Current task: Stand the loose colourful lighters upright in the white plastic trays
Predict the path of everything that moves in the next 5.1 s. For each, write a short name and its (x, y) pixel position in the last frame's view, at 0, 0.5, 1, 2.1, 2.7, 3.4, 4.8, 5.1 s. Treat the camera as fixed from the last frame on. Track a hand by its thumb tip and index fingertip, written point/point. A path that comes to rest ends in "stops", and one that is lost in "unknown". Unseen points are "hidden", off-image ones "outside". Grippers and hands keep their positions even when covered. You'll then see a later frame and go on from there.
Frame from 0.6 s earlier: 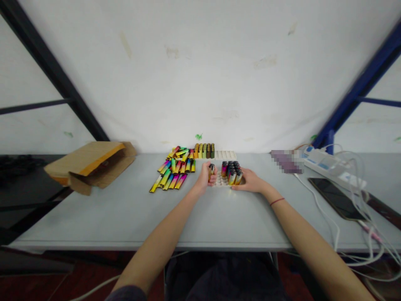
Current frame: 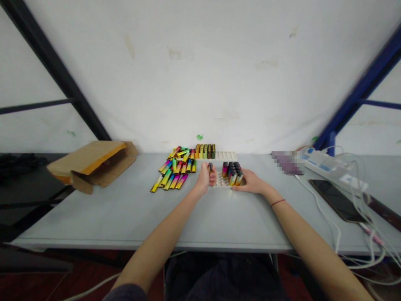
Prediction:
silver and gold lighter: (210, 170) (210, 169) (211, 170) (224, 172) stops
magenta and gold lighter: (181, 181) (181, 181) (181, 181) (181, 181) (188, 175) (196, 169) (201, 168) (201, 168)
left hand: (209, 164)/(212, 170) (208, 157)/(211, 171) (210, 158)/(214, 169) (226, 173)/(230, 171) (189, 177)/(187, 174) (197, 175)/(198, 168) (197, 159)/(200, 170) (198, 160)/(200, 170)

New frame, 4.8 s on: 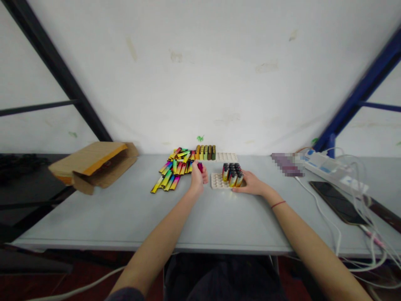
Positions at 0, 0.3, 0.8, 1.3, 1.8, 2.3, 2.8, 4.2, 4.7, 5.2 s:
magenta and gold lighter: (201, 169) (202, 169) (206, 165) (225, 175) (224, 173) stops
green and gold lighter: (167, 179) (167, 179) (167, 179) (167, 179) (167, 179) hidden hidden (206, 169) stops
left hand: (197, 160)/(201, 171) (199, 161)/(201, 171) (209, 161)/(211, 163) (226, 175)/(229, 172) (223, 174)/(225, 167) (183, 161)/(183, 158) (168, 180)/(165, 183) (203, 159)/(209, 169) (203, 164)/(207, 172) (200, 160)/(206, 171)
right hand: (232, 190)/(231, 175) (232, 190)/(230, 175) (232, 190)/(231, 176) (230, 187)/(230, 174) (229, 184)/(232, 171) stops

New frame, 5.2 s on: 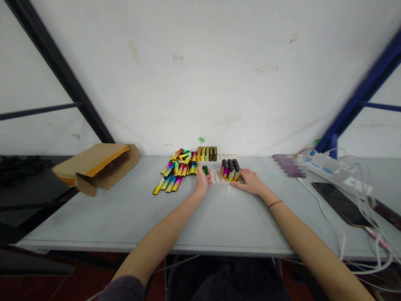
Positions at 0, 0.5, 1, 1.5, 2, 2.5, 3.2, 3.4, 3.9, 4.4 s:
green and gold lighter: (206, 171) (206, 171) (218, 170) (225, 174) stops
magenta and gold lighter: (177, 184) (177, 184) (177, 184) (177, 184) (179, 187) (182, 191) (204, 178) (204, 175) (206, 165) (208, 162)
blue and gold lighter: (171, 184) (171, 184) (171, 184) (171, 184) (173, 186) (175, 189) hidden hidden hidden (192, 182)
silver and gold lighter: (159, 186) (159, 186) (159, 186) (159, 186) (159, 186) (166, 189) (180, 186) stops
left hand: (202, 161)/(208, 172) (203, 162)/(207, 172) (221, 169)/(221, 168) (224, 175)/(226, 168) (193, 180)/(188, 174) (180, 198)/(181, 187) (209, 182)/(203, 179) (207, 178)/(203, 178) (201, 169)/(203, 169) (210, 156)/(211, 160)

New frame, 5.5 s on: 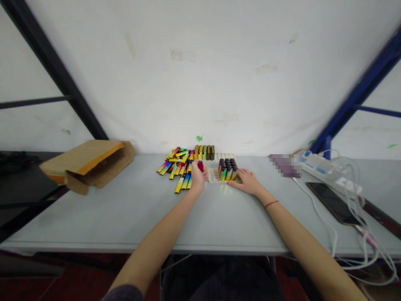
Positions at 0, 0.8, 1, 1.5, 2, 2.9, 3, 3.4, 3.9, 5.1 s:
magenta and gold lighter: (201, 167) (200, 168) (199, 168) (208, 160) (215, 165) stops
blue and gold lighter: (190, 181) (190, 181) (190, 181) (190, 181) (190, 181) (200, 179) (202, 180) (202, 166) stops
left hand: (197, 159)/(201, 169) (197, 159)/(201, 170) (197, 161)/(201, 169) (210, 159)/(211, 159) (214, 165)/(216, 159) (202, 186)/(197, 181) (204, 183)/(199, 181) (202, 159)/(207, 163) (199, 151)/(204, 167) (201, 156)/(204, 171)

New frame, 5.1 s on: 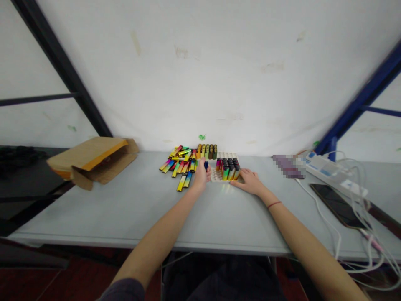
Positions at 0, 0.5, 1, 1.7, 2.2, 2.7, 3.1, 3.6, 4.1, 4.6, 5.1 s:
blue and gold lighter: (206, 166) (205, 166) (205, 167) (212, 162) (218, 166) stops
blue and gold lighter: (187, 180) (187, 180) (187, 180) (187, 180) (187, 180) (189, 179) (191, 179) (204, 163) (202, 164) stops
left hand: (204, 155)/(206, 169) (202, 158)/(205, 170) (203, 157)/(206, 170) (217, 162)/(215, 161) (217, 167)/(218, 159) (196, 166)/(197, 169) (193, 178)/(190, 175) (204, 164)/(206, 169) (198, 150)/(205, 161) (197, 155)/(199, 167) (198, 155)/(202, 168)

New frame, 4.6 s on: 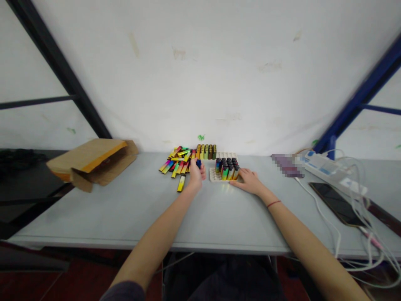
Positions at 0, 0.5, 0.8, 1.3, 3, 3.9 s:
blue and gold lighter: (199, 165) (201, 166) (199, 166) (210, 163) (218, 170) (218, 170)
silver and gold lighter: (181, 184) (181, 184) (181, 184) (181, 184) (183, 183) (204, 167)
left hand: (196, 156)/(199, 167) (197, 156)/(201, 168) (196, 159)/(199, 168) (214, 161)/(215, 162) (185, 185)/(181, 181) (202, 152)/(207, 163)

